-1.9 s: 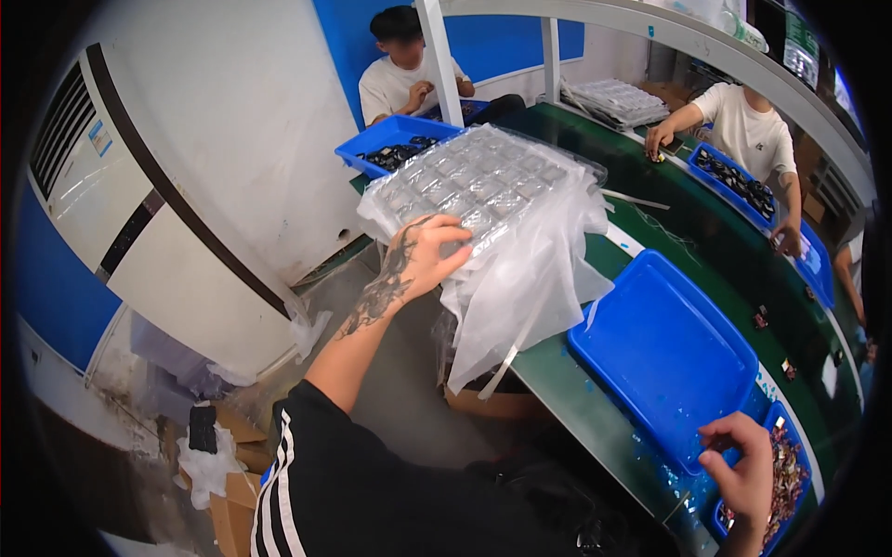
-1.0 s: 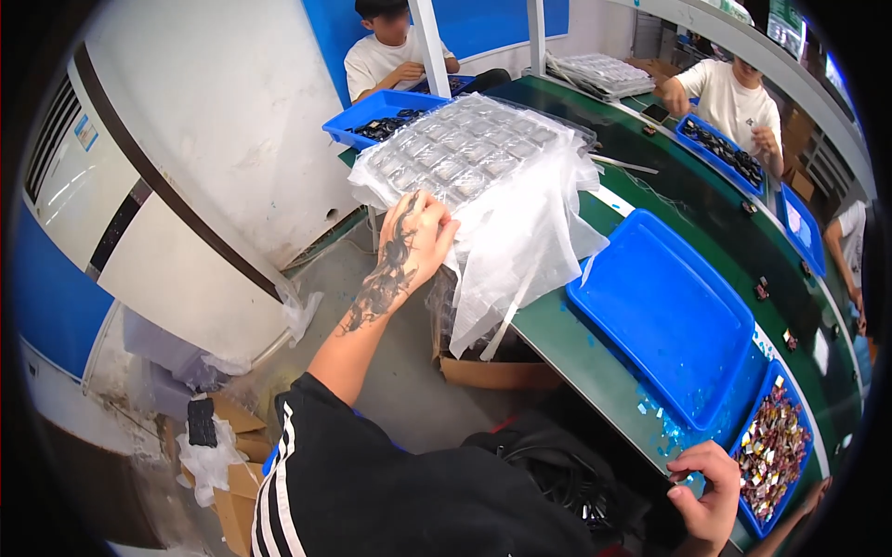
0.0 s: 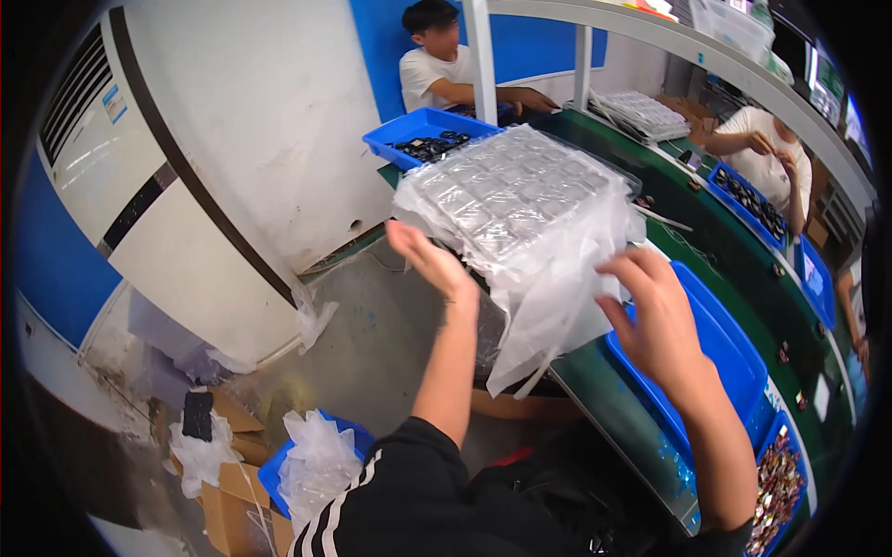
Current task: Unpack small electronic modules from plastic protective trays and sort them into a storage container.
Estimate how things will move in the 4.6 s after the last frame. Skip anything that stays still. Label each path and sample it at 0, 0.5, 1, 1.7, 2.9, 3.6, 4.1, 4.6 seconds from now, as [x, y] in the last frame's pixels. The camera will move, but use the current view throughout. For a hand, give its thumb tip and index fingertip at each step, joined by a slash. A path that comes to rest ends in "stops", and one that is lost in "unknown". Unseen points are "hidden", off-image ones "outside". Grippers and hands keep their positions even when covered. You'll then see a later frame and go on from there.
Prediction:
clear plastic tray: [505, 192] [496, 181] [486, 177] [588, 86] [430, 273] [457, 349] [513, 333] [489, 318]
white foam sheet: [507, 202] [507, 202] [507, 202] [507, 202] [507, 202] [517, 211] [600, 177] [526, 421]
left hand: [407, 231]/[391, 222] [474, 234]/[458, 216] [487, 233]/[463, 216] [490, 232]/[487, 220] [318, 373]/[340, 307] [435, 379]/[430, 377] [474, 362]/[473, 364] [489, 467]/[482, 449]
right hand: [605, 303]/[607, 280] [542, 251]/[540, 247] [559, 221]/[557, 212] [650, 94]/[650, 89] [497, 440]/[486, 431] [600, 195]/[603, 189] [725, 135]/[723, 126] [489, 462]/[480, 453]

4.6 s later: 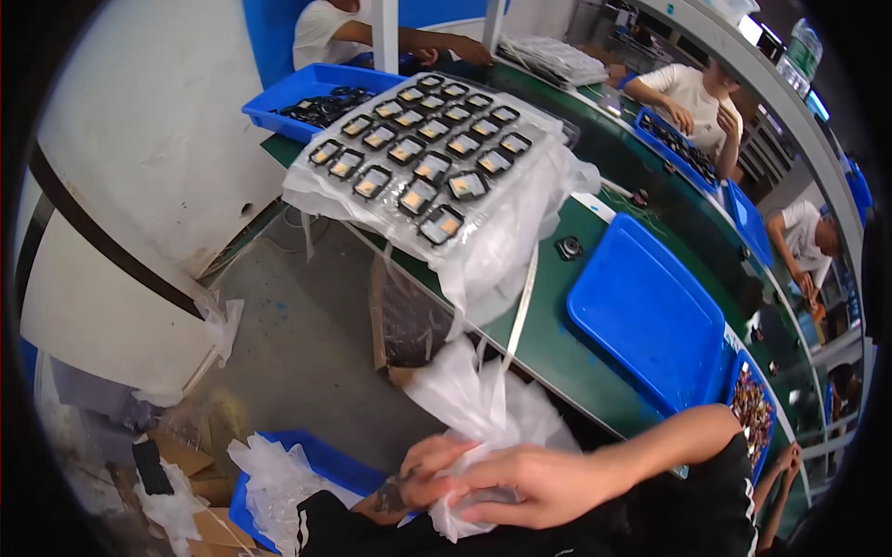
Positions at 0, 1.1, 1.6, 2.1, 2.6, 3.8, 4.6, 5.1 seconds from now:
small black module: [569, 248] [650, 320] hidden hidden hidden [632, 336] stops
handful of black modules: [439, 199] [439, 199] [439, 199] [427, 176] [430, 161] [646, 296] [631, 276] [631, 276]
handful of black modules: [491, 146] [491, 146] [491, 146] [491, 146] [491, 146] [491, 146] [462, 140] [477, 132]
handful of black modules: [355, 164] [355, 164] [355, 164] [378, 136] [389, 123] [458, 161] [423, 147] [439, 156]
left hand: [463, 482]/[453, 472] [317, 424]/[311, 426] [377, 180]/[377, 135] [390, 152]/[396, 128] [395, 118]/[393, 95] [472, 184]/[452, 136] [436, 154]/[436, 134] [465, 181]/[442, 142]
right hand: [479, 503]/[464, 493] [646, 324]/[647, 312] [407, 249]/[386, 183] [418, 214]/[411, 172] [416, 196]/[414, 163] [636, 310]/[642, 297] [458, 173]/[448, 139] [476, 148]/[476, 132]

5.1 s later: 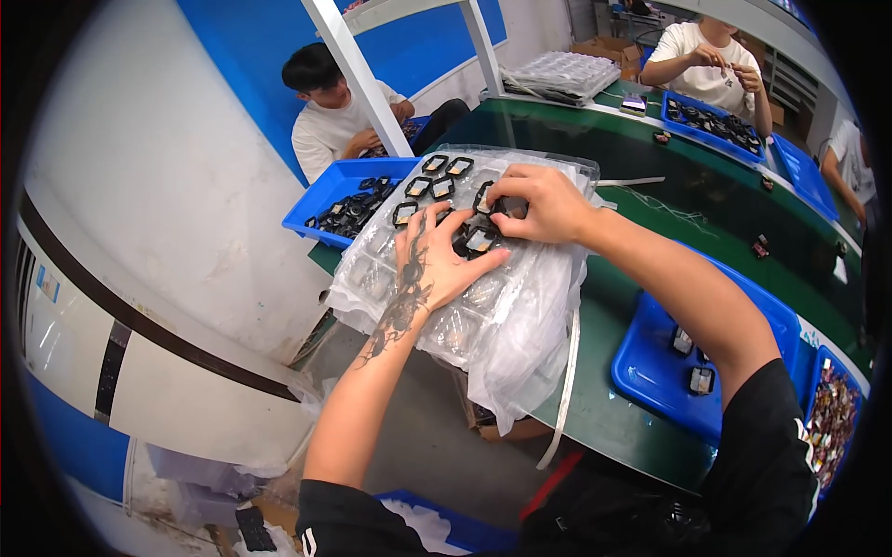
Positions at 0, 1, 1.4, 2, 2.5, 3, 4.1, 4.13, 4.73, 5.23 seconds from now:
handful of black modules: [496, 202] [701, 324] [707, 339] [723, 348] stops
handful of black modules: [468, 237] [469, 232] [457, 223] [707, 313] stops
handful of black modules: [439, 177] [439, 177] [439, 177] [439, 177] [439, 177] [447, 174] [462, 125] [473, 116] [687, 305] [679, 295]
left hand: [500, 257]/[469, 219] [491, 245]/[467, 218] [486, 230]/[457, 209] [718, 341]/[713, 303] [599, 203]/[588, 173] [469, 176]/[454, 160] [490, 136]/[476, 127] [502, 126]/[491, 119] [707, 323]/[714, 289] unknown
right hand: [501, 220]/[496, 202] [694, 339]/[696, 320] [705, 364]/[707, 320] [759, 358]/[765, 325] [775, 398]/[785, 360] [767, 434]/[780, 401] [770, 449]/[778, 432] [772, 448]/[780, 432] [748, 476]/[751, 463] [739, 480]/[742, 466]

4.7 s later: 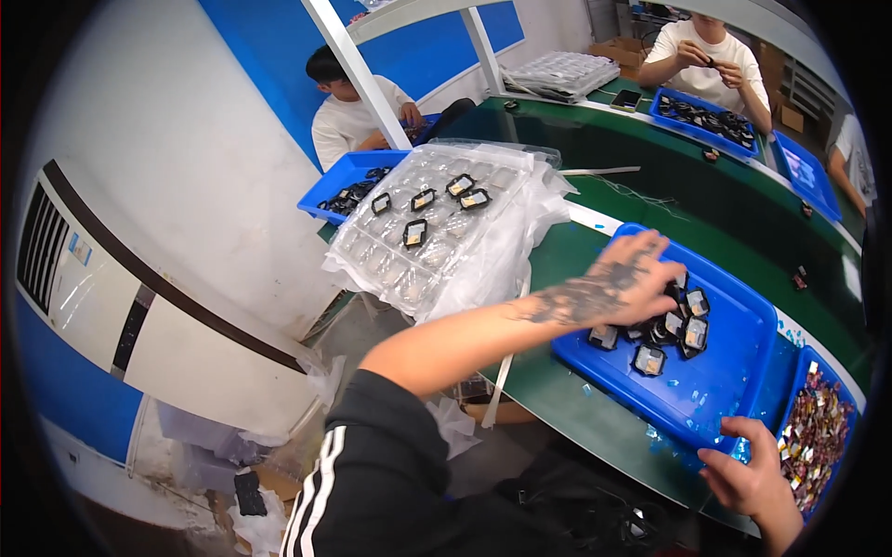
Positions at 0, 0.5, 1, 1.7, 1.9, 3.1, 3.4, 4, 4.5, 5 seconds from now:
white foam sheet: [452, 426] [452, 426] [452, 426] [452, 426] [452, 426] [452, 426] [452, 426] [435, 431] [392, 505] [430, 550]
handful of black modules: [439, 203] [453, 196] [468, 189] [454, 180] [456, 174] hidden hidden hidden hidden hidden
right hand: [709, 476]/[708, 458] [696, 478]/[695, 459] [696, 482]/[695, 466] [697, 485]/[702, 469] [698, 485]/[704, 468] [672, 503]/[656, 492] [579, 484]/[549, 473] [564, 427]/[543, 407] [575, 404]/[570, 376] [599, 368]/[571, 362]

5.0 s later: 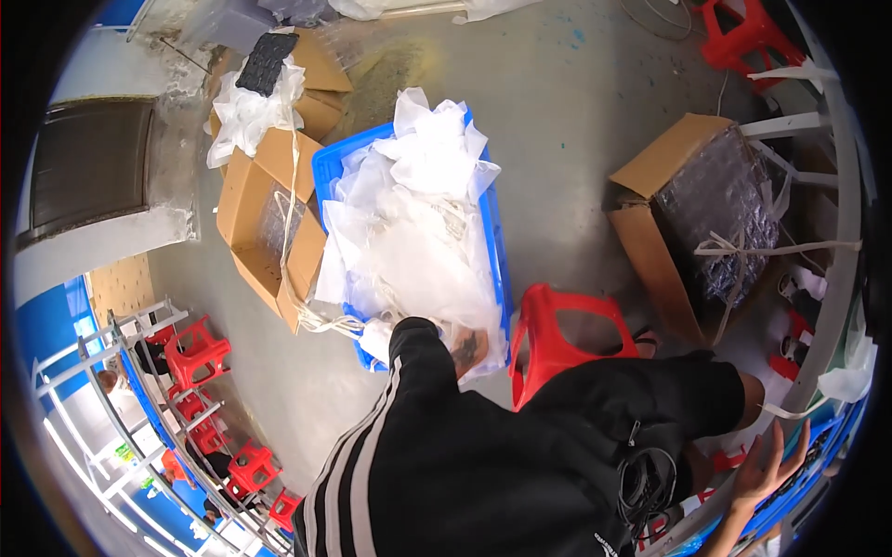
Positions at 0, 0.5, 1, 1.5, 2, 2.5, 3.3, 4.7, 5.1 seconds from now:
clear plastic tray: [718, 212] [718, 212] [718, 212] [718, 212] [718, 212] [718, 212] [713, 170] [779, 269] [779, 269]
white foam sheet: [425, 278] [455, 284] [450, 298] [450, 298] [450, 298] [450, 298] hidden hidden hidden
left hand: [444, 294]/[434, 274] [470, 326]/[465, 314] [424, 202]/[419, 178] [376, 186]/[376, 170] [368, 222]/[365, 207] [270, 158]/[272, 154] [674, 109]/[673, 112] unknown
right hand: [772, 439]/[783, 422] [767, 440]/[776, 422] [774, 441]/[786, 422] [770, 446]/[783, 430] [772, 435]/[784, 420] [762, 437]/[777, 421] [747, 433]/[772, 426] unknown

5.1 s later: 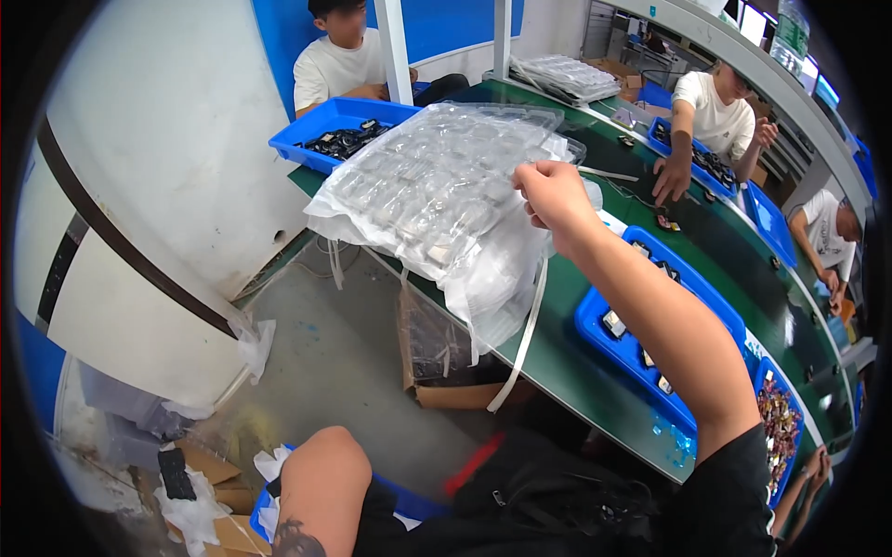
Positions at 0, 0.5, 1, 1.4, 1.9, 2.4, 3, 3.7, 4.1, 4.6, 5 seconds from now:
clear plastic tray: [443, 178] [446, 152] [449, 165] [460, 149] [482, 58] [422, 157] [273, 353] [441, 330] [444, 337] [431, 328] [431, 328]
white foam sheet: [439, 195] [439, 195] [439, 195] [439, 195] [439, 195] [439, 195] [439, 195] [559, 180] [524, 258] stops
right hand: [513, 176]/[516, 192] [514, 145]/[504, 153] [540, 146]/[531, 147] [560, 105]/[551, 109] [606, 74]/[593, 74] [535, 138]/[523, 143] [387, 168]/[380, 134] [645, 229]/[648, 216] [644, 194]/[633, 171] [439, 253]/[414, 212] [442, 243]/[428, 198]

